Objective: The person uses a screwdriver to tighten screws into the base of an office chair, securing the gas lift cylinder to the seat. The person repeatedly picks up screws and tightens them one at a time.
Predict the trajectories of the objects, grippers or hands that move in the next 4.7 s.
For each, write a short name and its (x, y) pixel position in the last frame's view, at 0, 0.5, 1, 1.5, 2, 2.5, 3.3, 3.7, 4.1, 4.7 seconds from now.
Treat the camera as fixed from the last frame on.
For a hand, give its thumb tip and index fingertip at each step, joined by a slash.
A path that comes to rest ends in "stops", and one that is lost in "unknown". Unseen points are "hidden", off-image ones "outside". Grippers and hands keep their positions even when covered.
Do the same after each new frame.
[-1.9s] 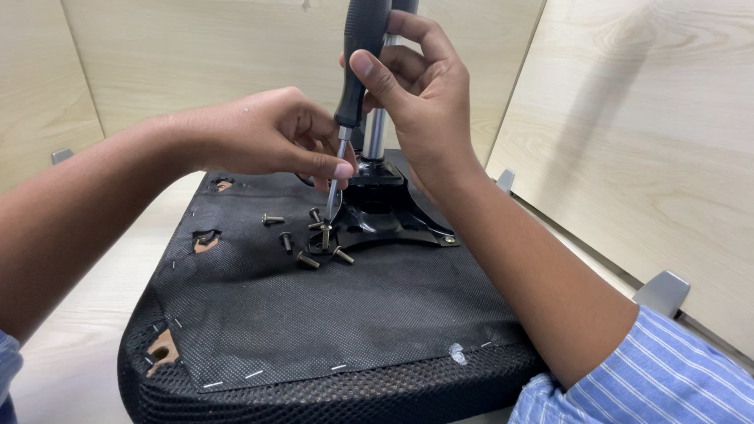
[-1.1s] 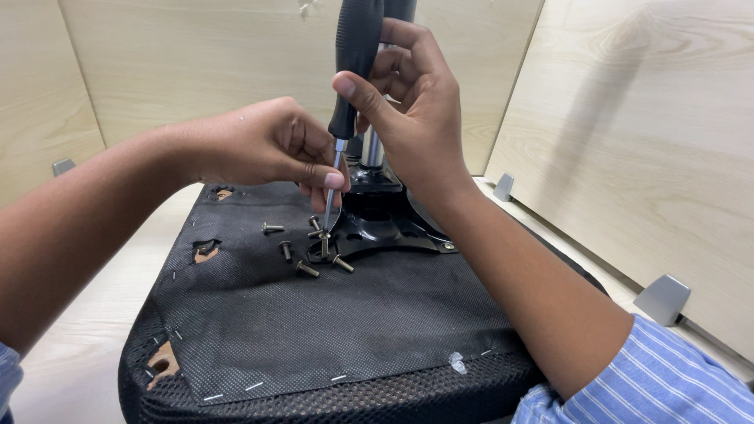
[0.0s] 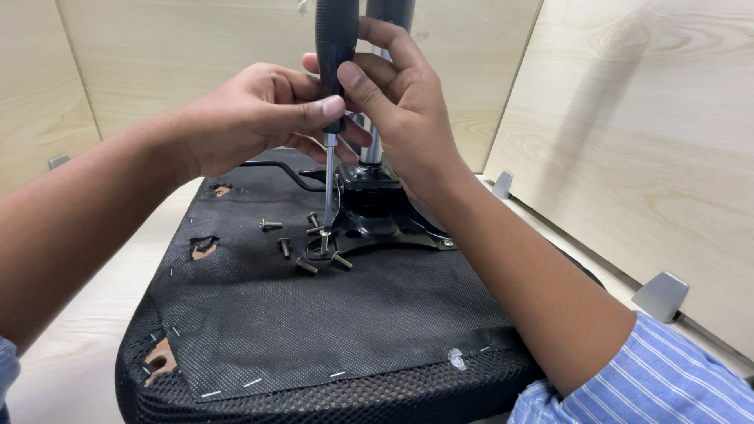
black-handled screwdriver: (333, 108) (341, 109) (342, 109) (340, 108) (358, 101) (368, 102) (411, 91) (434, 130) (436, 141) (439, 141)
brass-colored screw: (324, 241) (327, 242) (330, 239) (321, 242) (319, 241) (321, 247) (283, 243) (283, 243) (283, 243) hidden
left hand: (337, 103)/(357, 118) (369, 117)/(361, 125) (358, 101)/(365, 120) (351, 117)/(348, 119) (327, 196)/(309, 181) (335, 246)/(318, 240) (321, 200)/(296, 204) (390, 195)/(380, 192) (424, 158)/(433, 154) (438, 164)/(433, 135)
right hand: (350, 71)/(346, 28) (341, 79)/(367, 33) (354, 67)/(367, 50) (334, 73)/(345, 47) (357, 64)/(366, 48) (358, 60)/(371, 47) (410, 38)/(409, 41) (430, 81)/(428, 86) (432, 98)/(423, 94) (445, 94)/(428, 94)

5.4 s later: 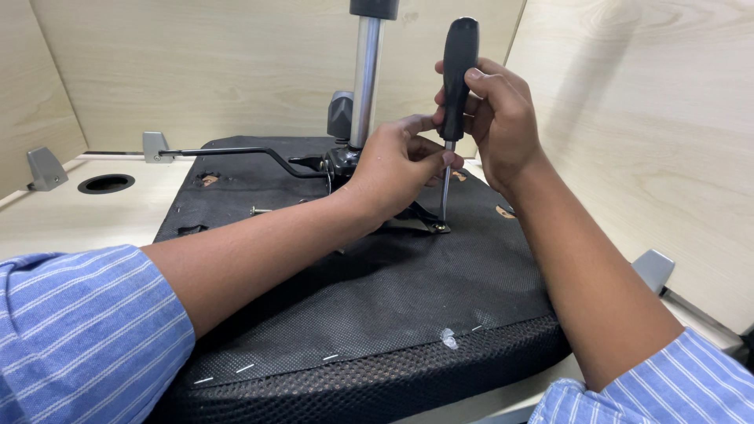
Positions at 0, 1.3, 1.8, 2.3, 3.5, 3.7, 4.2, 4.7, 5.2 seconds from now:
left hand: (450, 152)/(445, 120) (458, 155)/(454, 145) (457, 158)/(458, 165) (463, 166)/(455, 172) (464, 161)/(460, 169) (466, 138)/(461, 144) (472, 139)/(472, 141) (473, 126)/(448, 103) (482, 123)/(472, 129)
right hand: (472, 71)/(438, 70) (454, 83)/(460, 74) (440, 86)/(456, 91) (452, 93)/(450, 85) (443, 96)/(455, 83) (473, 92)/(471, 79) (453, 70)/(489, 51) (482, 72)/(484, 69) (478, 64)/(494, 58)

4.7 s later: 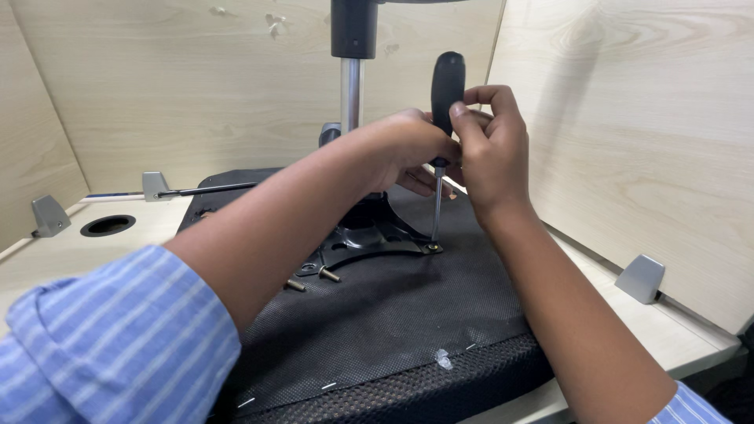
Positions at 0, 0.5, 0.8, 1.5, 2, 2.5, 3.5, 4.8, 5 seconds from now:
left hand: (454, 156)/(431, 134) (461, 153)/(454, 158) (458, 163)/(449, 156) (451, 152)/(445, 139) (460, 158)/(445, 145) (455, 146)/(458, 151) (454, 154)/(445, 145) (449, 147)/(439, 125) (447, 150)/(430, 119)
right hand: (456, 108)/(459, 104) (453, 101)/(468, 94) (434, 111)/(473, 89) (425, 124)/(448, 99) (451, 119)/(465, 101) (447, 118)/(463, 104) (434, 125)/(442, 120) (450, 116)/(453, 100) (437, 124)/(449, 105)

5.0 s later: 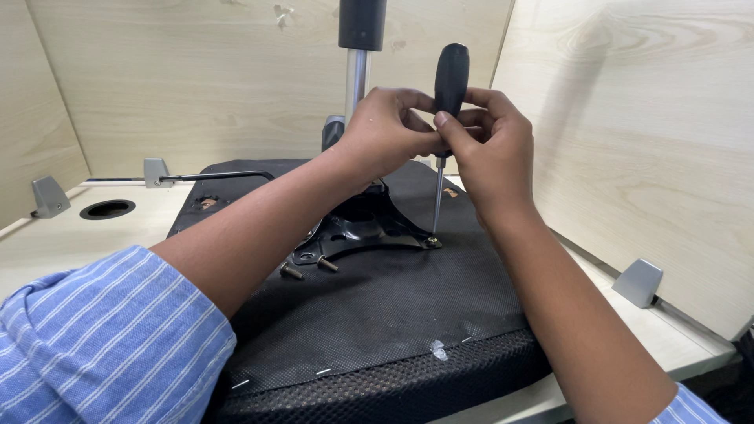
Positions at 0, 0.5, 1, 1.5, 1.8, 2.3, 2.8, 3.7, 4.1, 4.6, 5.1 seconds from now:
left hand: (450, 144)/(434, 112) (452, 143)/(429, 110) (455, 151)/(438, 133) (456, 150)/(443, 139) (455, 153)/(433, 135) (450, 155)/(438, 141) (452, 153)/(439, 139) (453, 151)/(438, 145) (452, 155)/(437, 145) (455, 153)/(437, 144) (455, 141)/(447, 142)

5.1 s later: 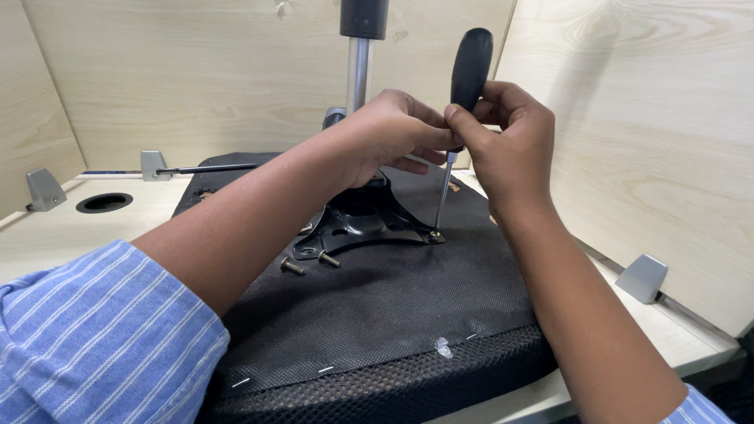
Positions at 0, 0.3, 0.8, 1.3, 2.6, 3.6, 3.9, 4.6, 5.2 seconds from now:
left hand: (460, 135)/(451, 136) (461, 141)/(446, 141) (456, 120)/(452, 116) (466, 140)/(439, 132) (467, 130)/(455, 116) (467, 123)/(461, 124) (462, 125)/(457, 127) (453, 148)/(453, 127) (462, 143)/(450, 117)
right hand: (452, 108)/(462, 96) (447, 105)/(463, 83) (453, 102)/(460, 85) (452, 104)/(460, 96) (448, 97)/(474, 75) (445, 96)/(471, 72) (445, 97)/(471, 75) (436, 107)/(472, 78) (443, 99)/(462, 93)

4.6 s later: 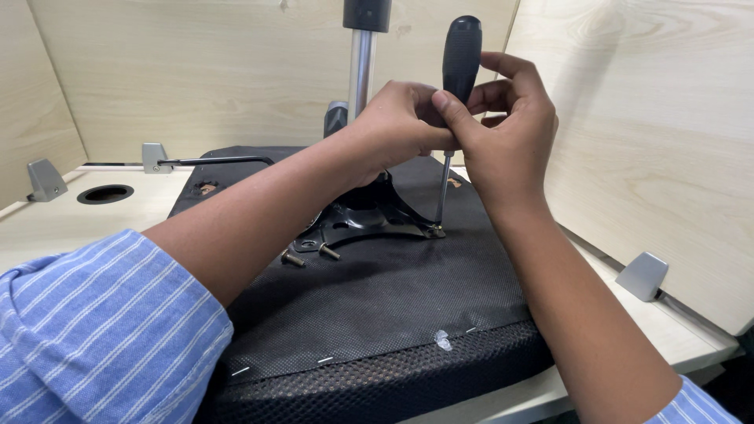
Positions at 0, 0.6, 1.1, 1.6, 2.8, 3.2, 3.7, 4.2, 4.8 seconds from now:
left hand: (457, 140)/(457, 119) (466, 136)/(455, 110) (471, 129)/(457, 99) (466, 127)/(450, 92) (466, 133)/(450, 110) (468, 121)/(449, 103) (461, 121)/(458, 107) (462, 123)/(459, 108) (470, 131)/(456, 117)
right hand: (441, 98)/(478, 69) (448, 90)/(467, 85) (444, 92)/(463, 84) (453, 93)/(471, 82) (443, 90)/(470, 70) (460, 84)/(480, 81) (454, 91)/(479, 83) (453, 91)/(477, 81) (445, 95)/(476, 82)

